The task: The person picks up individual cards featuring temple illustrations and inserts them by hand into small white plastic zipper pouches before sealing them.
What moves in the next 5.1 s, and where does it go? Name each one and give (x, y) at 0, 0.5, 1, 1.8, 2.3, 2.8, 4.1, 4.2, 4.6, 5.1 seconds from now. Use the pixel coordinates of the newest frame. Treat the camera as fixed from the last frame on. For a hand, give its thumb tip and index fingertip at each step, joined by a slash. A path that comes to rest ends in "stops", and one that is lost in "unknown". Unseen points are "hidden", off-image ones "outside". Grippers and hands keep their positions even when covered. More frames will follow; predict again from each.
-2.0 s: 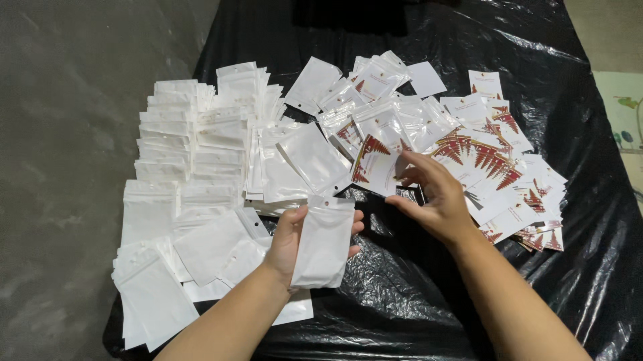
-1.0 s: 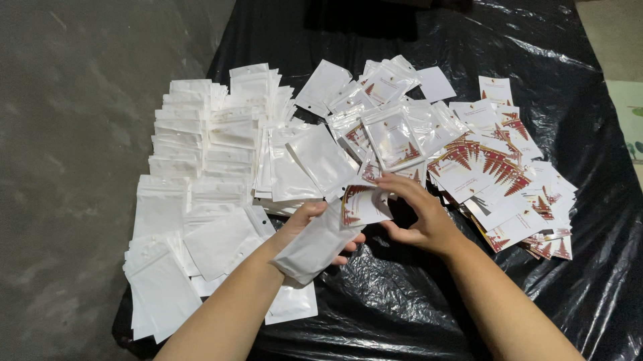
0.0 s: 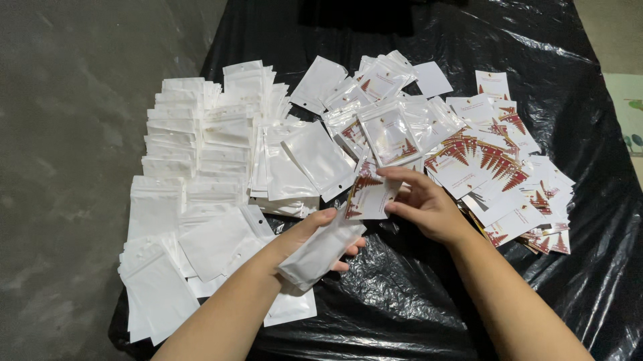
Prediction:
white zipper pouch: (320, 248) (318, 250) (317, 249) (322, 254) (325, 258) (321, 256) (335, 250) (335, 251) (338, 251) (341, 248)
temple illustration card: (371, 198) (374, 209) (373, 214) (371, 226) (378, 227) (372, 227) (348, 217) (349, 217) (348, 223) (347, 227)
left hand: (339, 209)/(361, 229) (335, 211)/(362, 232) (331, 208)/(360, 229) (345, 219)/(352, 229) (346, 224)/(351, 233) (346, 216)/(360, 234) (328, 204)/(369, 210) (330, 204)/(370, 211) stops
right hand: (385, 208)/(384, 175) (389, 198)/(386, 189) (388, 203)/(383, 194) (383, 212)/(374, 205) (396, 212)/(385, 207) (389, 210)/(378, 206) (361, 244)/(364, 184) (361, 245)/(364, 185) (360, 245)/(360, 191) (360, 237)/(359, 196)

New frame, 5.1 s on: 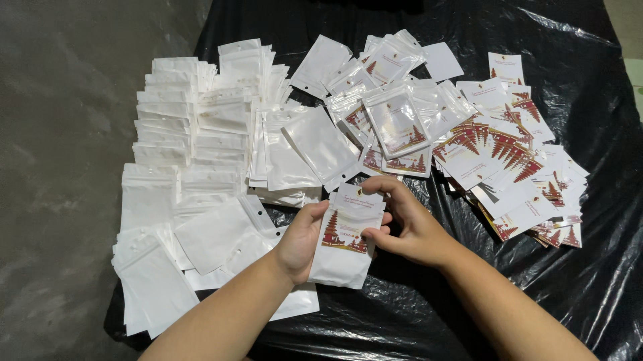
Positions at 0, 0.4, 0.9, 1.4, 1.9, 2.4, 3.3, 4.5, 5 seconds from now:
white zipper pouch: (345, 243) (346, 242) (345, 243) (346, 249) (344, 243) (345, 234) (361, 243) stops
temple illustration card: (352, 221) (351, 230) (345, 243) (343, 258) (343, 254) (347, 246) (364, 255) stops
left hand: (338, 195)/(376, 206) (339, 197)/(375, 207) (337, 194)/(377, 206) (342, 208)/(379, 199) (321, 197)/(364, 187) (341, 208)/(338, 192) (356, 212)/(361, 226) (336, 219)/(337, 248) (331, 220)/(347, 244)
right hand: (365, 231)/(365, 188) (362, 232)/(364, 198) (363, 236)/(362, 213) (362, 241)/(357, 229) (362, 231)/(366, 189) (358, 217)/(358, 195) (358, 215)/(359, 212) (390, 211)/(378, 225) (381, 215)/(362, 214)

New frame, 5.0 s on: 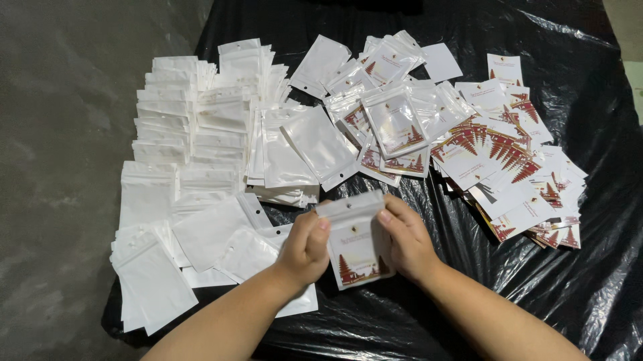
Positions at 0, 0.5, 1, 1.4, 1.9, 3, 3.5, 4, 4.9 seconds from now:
white zipper pouch: (357, 240) (398, 141) (388, 126) stops
temple illustration card: (359, 251) (400, 150) (396, 140) stops
white zipper pouch: (320, 146) (320, 146) (320, 146) (320, 146) (354, 171) (339, 246) (333, 247) (331, 247) (333, 253)
left hand: (327, 216)/(343, 241) (321, 197)/(334, 206) (344, 217)/(337, 220) (312, 192)/(332, 180) (333, 216)/(353, 224) (336, 204)/(377, 232) (332, 207)/(360, 225) (332, 210)/(346, 208) (346, 224)/(357, 221)
right hand: (377, 213)/(358, 211) (409, 170)/(410, 165) (410, 177)/(424, 142) (408, 199)/(383, 181) (398, 183)/(388, 173) (375, 217)/(377, 224) (364, 220)/(359, 213) (357, 221)/(357, 208) (357, 241)/(359, 241)

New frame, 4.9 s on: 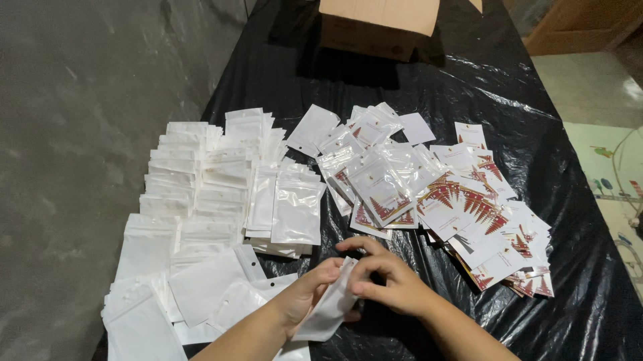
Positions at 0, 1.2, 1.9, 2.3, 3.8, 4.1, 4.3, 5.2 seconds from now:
white zipper pouch: (330, 301) (332, 296) (332, 294) (324, 287) (328, 298) (323, 297) (321, 296) (326, 305)
temple illustration card: (437, 210) (437, 210) (438, 209) (385, 213) (378, 237) (373, 254) (377, 259) (381, 270)
left hand: (341, 273)/(351, 270) (330, 259)/(355, 259) (328, 258)/(357, 258) (314, 247)/(355, 252) (327, 258)/(365, 266) (329, 255)/(367, 270) (330, 255)/(367, 273) (349, 271)/(366, 279)
right hand: (352, 288)/(354, 289) (405, 232)/(407, 210) (433, 227)/(457, 207) (387, 239)/(400, 196) (390, 238)/(384, 227) (385, 248)/(375, 238) (387, 250)/(377, 240) (392, 252)/(383, 253)

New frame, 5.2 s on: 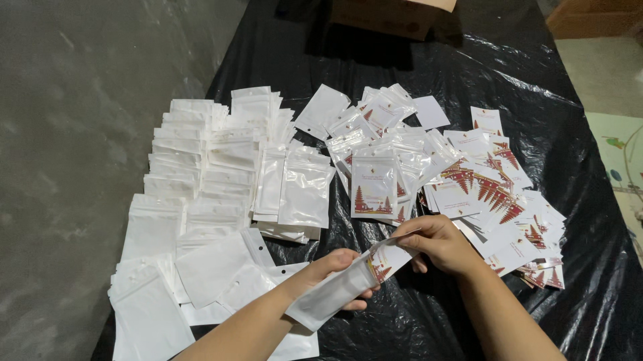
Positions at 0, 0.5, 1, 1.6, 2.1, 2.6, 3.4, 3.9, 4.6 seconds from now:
temple illustration card: (390, 258) (388, 250) (381, 244) (385, 248) (386, 241) (387, 243) (390, 249) (386, 259) (376, 260)
left hand: (356, 257)/(373, 266) (344, 248)/(370, 259) (341, 243)/(373, 257) (341, 244)/(371, 262) (341, 238)/(374, 256) (343, 244)/(369, 252) (346, 243)/(377, 263) (352, 243)/(379, 268) (348, 245)/(381, 276)
right hand: (401, 239)/(391, 240) (402, 238)/(394, 231) (397, 233)/(391, 226) (398, 236)/(390, 233) (397, 228)/(394, 228) (396, 227)/(394, 230) (400, 234)/(397, 234) (391, 241)/(389, 244) (383, 239)/(382, 242)

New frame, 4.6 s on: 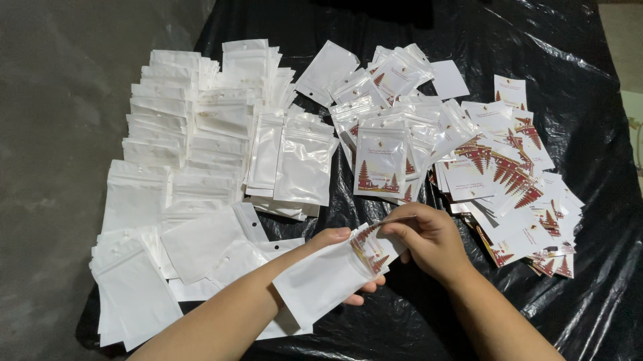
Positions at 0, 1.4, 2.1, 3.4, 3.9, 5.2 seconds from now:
white zipper pouch: (325, 277) (320, 275) (322, 273) (329, 289) (336, 286) (369, 236)
temple illustration card: (378, 248) (373, 238) (362, 243) (366, 269) (361, 276) (382, 236)
left hand: (348, 228)/(381, 262) (342, 226)/(379, 253) (338, 223)/(373, 246) (359, 244)/(389, 266) (363, 247)/(388, 271) (346, 225)/(354, 223)
right hand: (387, 225)/(385, 228) (400, 216)/(402, 217) (391, 223)/(389, 222) (372, 264)/(368, 257) (365, 277)/(376, 266) (387, 235)/(376, 230)

